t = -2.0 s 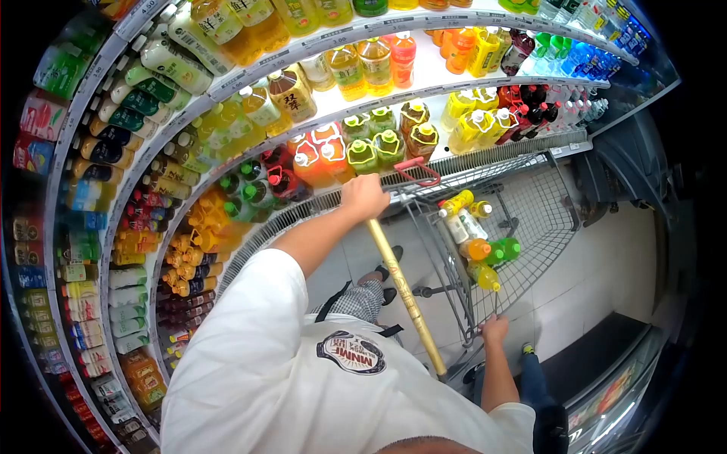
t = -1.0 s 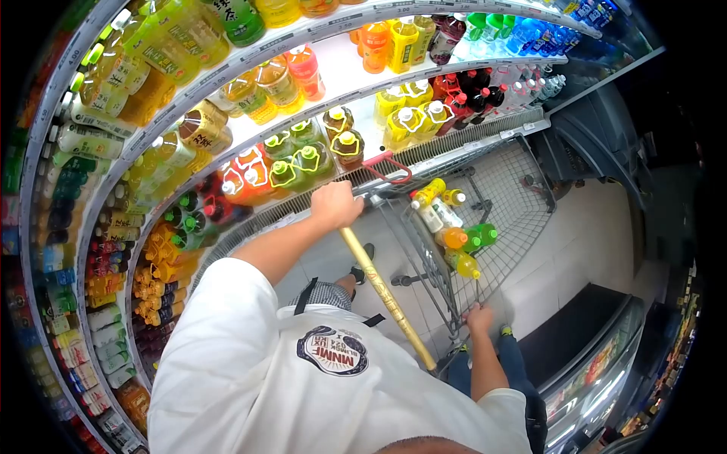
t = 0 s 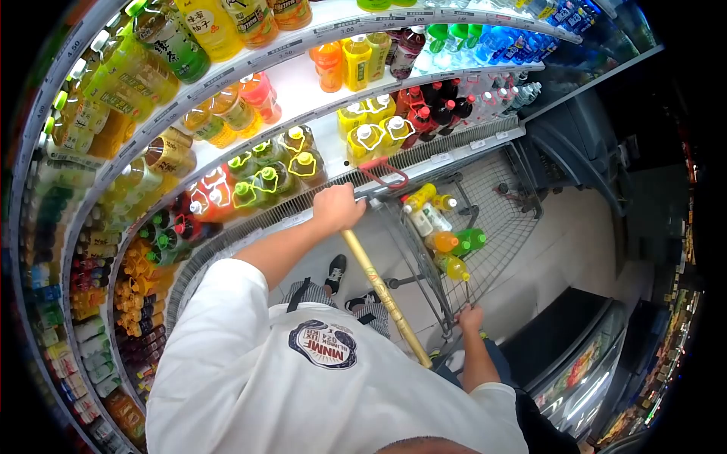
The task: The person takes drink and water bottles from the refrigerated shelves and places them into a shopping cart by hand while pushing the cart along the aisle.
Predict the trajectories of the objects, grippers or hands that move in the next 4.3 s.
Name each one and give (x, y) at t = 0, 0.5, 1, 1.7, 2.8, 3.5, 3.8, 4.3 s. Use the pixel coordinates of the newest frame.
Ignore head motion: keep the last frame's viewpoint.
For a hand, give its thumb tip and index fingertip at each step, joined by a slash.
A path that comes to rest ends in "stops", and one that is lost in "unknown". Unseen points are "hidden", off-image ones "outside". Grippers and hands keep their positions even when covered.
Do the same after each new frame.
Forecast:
wire shopping cart with yellow handle: (452, 233) (480, 228) (483, 218) (481, 216) (487, 218) stops
purple grape juice bottle: (407, 52) (407, 52) (407, 52) (405, 51) (455, 120) (461, 147) (464, 151) (454, 156)
left hand: (362, 203)/(348, 199) (400, 184)/(382, 183) (432, 169)/(407, 154) (417, 65)/(394, 52) (476, 141)/(452, 123) (438, 133)/(466, 143) (436, 139)/(463, 143) (428, 140)/(464, 157)
right hand: (467, 303)/(466, 307) (487, 291)/(487, 295) (496, 285)/(495, 288) (494, 284)/(493, 288) (498, 291)/(500, 296) (490, 297)/(494, 309) stops

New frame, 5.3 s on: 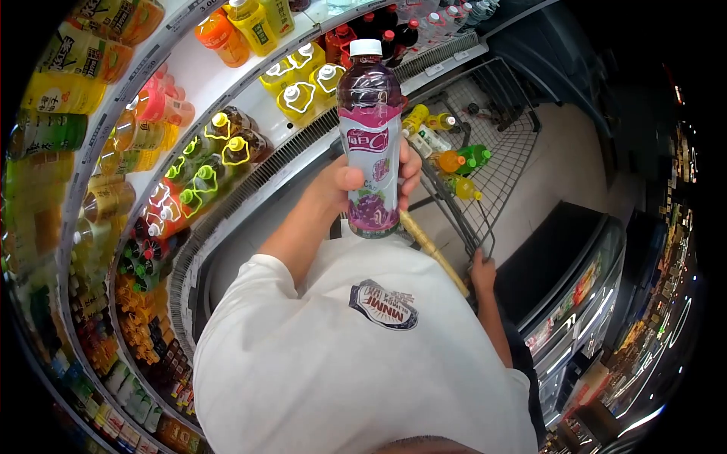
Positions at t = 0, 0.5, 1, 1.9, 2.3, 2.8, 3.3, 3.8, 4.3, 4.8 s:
wire shopping cart with yellow handle: (460, 159) (461, 155) (453, 164) (451, 175) (454, 173) (448, 166) (447, 161) stops
purple grape juice bottle: (370, 142) (398, 138) (422, 116) (464, 131) (480, 131) (458, 144) (453, 135) stops
left hand: (355, 177)/(408, 156) (396, 148)/(412, 131) (453, 140)/(439, 96) (472, 143)/(469, 119) (486, 140)/(486, 121) (462, 148)/(459, 144) (452, 160)/(448, 154) (463, 56)/(457, 52) outside outside
right hand: (479, 249)/(480, 261) (478, 250)/(483, 261) (478, 246)/(480, 257) (467, 253)/(469, 264) stops

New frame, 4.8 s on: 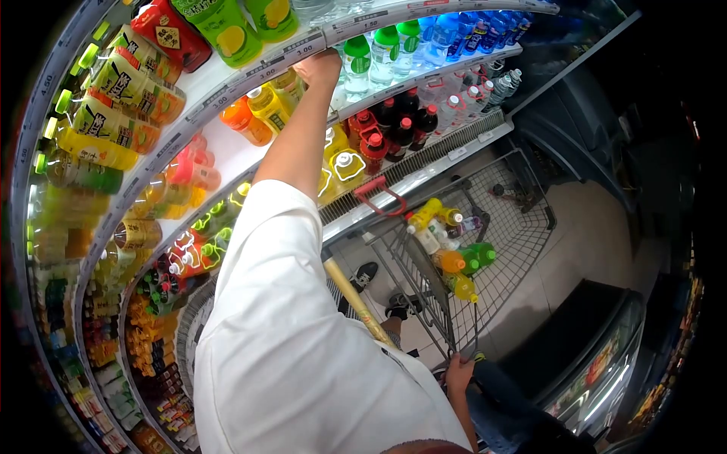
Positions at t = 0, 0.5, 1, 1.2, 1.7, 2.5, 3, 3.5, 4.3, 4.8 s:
wire shopping cart with yellow handle: (452, 255) (454, 257) (452, 256) (453, 255) (453, 256) (453, 255) (453, 256) (459, 254) (462, 252) (454, 276)
purple grape juice bottle: (326, 63) (331, 59) (343, 78) (350, 96) (407, 165) (447, 203) (486, 172) (485, 200) (466, 218) (467, 219)
left hand: (324, 42)/(315, 37) (334, 55)/(323, 45) (354, 77)/(342, 65) (368, 100)/(356, 86) (401, 91)/(412, 104) (488, 154)/(484, 163) (505, 187)/(506, 171) (499, 206)/(497, 196) (477, 219)/(477, 210) (430, 326)/(435, 312)

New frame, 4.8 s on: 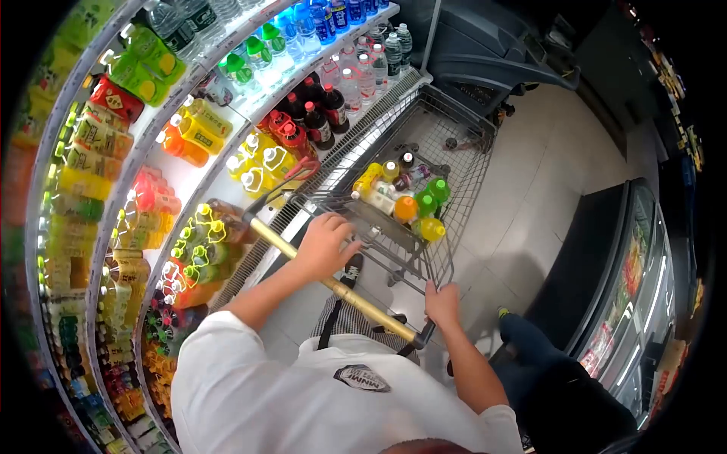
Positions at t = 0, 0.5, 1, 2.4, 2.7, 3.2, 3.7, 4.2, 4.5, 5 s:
wire shopping cart with yellow handle: (386, 204) (401, 232) (413, 220) (425, 185) (414, 194) (424, 180) (422, 178) (422, 176) stops
left hand: (357, 245)/(354, 228) (337, 248)/(328, 254) (340, 251)/(329, 258) (361, 278)/(332, 299) (337, 287)/(320, 301) (344, 274)/(335, 296) (355, 257)/(319, 288) (337, 239)/(305, 285) (331, 234)/(309, 285) (332, 239)/(310, 279)
right hand: (428, 280)/(440, 289) (412, 325)/(443, 306) (426, 341)/(439, 333) (539, 194)/(540, 196) (555, 189)/(559, 194) (515, 138)/(516, 142) (505, 138)/(509, 141) (503, 124)/(507, 129) (508, 131)/(512, 135) (492, 120)/(496, 124)

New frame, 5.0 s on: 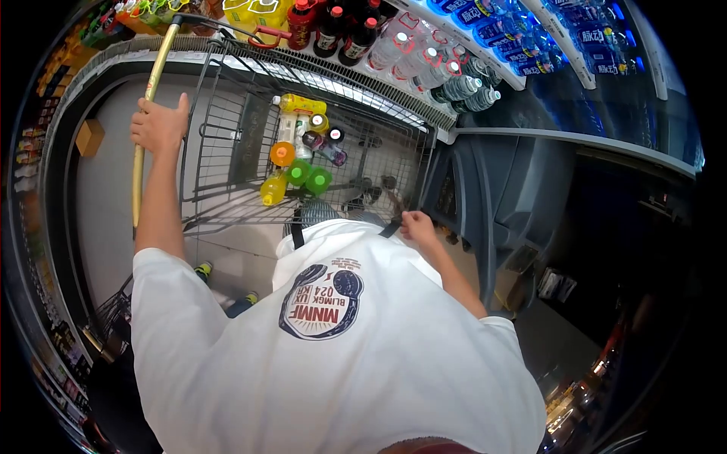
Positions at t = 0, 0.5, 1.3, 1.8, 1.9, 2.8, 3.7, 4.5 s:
large water bottle with green label: (457, 89) (457, 89) (457, 89) (457, 89) (452, 90) (456, 97) (501, 143) (485, 165)
left hand: (182, 96)/(139, 102) (177, 97)/(140, 100) (171, 100)/(137, 100) (162, 107)/(133, 107) (161, 108)/(131, 110) (161, 109)/(140, 128) (172, 99)/(139, 100) (241, 110)/(195, 90)
right hand: (403, 211)/(403, 217) (408, 223)/(406, 228) (438, 186)/(439, 192) (467, 90)/(471, 88) (465, 83)/(471, 81) (468, 90)/(471, 97) (582, 123)/(565, 126) (621, 198)/(588, 174)

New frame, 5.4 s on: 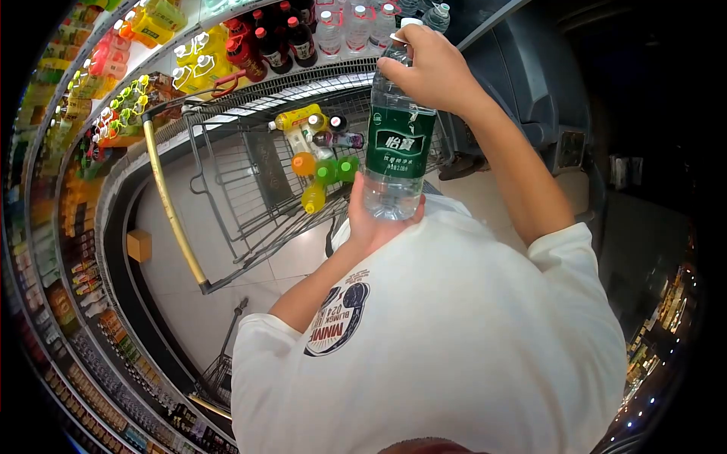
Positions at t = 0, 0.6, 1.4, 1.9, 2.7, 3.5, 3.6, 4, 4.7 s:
large water bottle with green label: (399, 131) (394, 133) (394, 138) (395, 140) (414, 119) (384, 157) (381, 161) (368, 162) (372, 156)
left hand: (359, 170)/(403, 170) (363, 180)/(400, 175) (365, 186)/(401, 179) (367, 185)/(401, 179) (373, 173)/(410, 178) (370, 188)/(393, 186) (371, 190)/(394, 187) (374, 191)/(394, 189) (287, 184)/(297, 179)
right hand: (386, 64)/(401, 43) (374, 68)/(392, 50) (368, 78)/(387, 51) (367, 78)/(388, 52) (519, 15)/(495, 36) (399, 142)/(403, 147) (395, 149)/(398, 154) (374, 177)/(378, 169) (370, 180)/(369, 165)

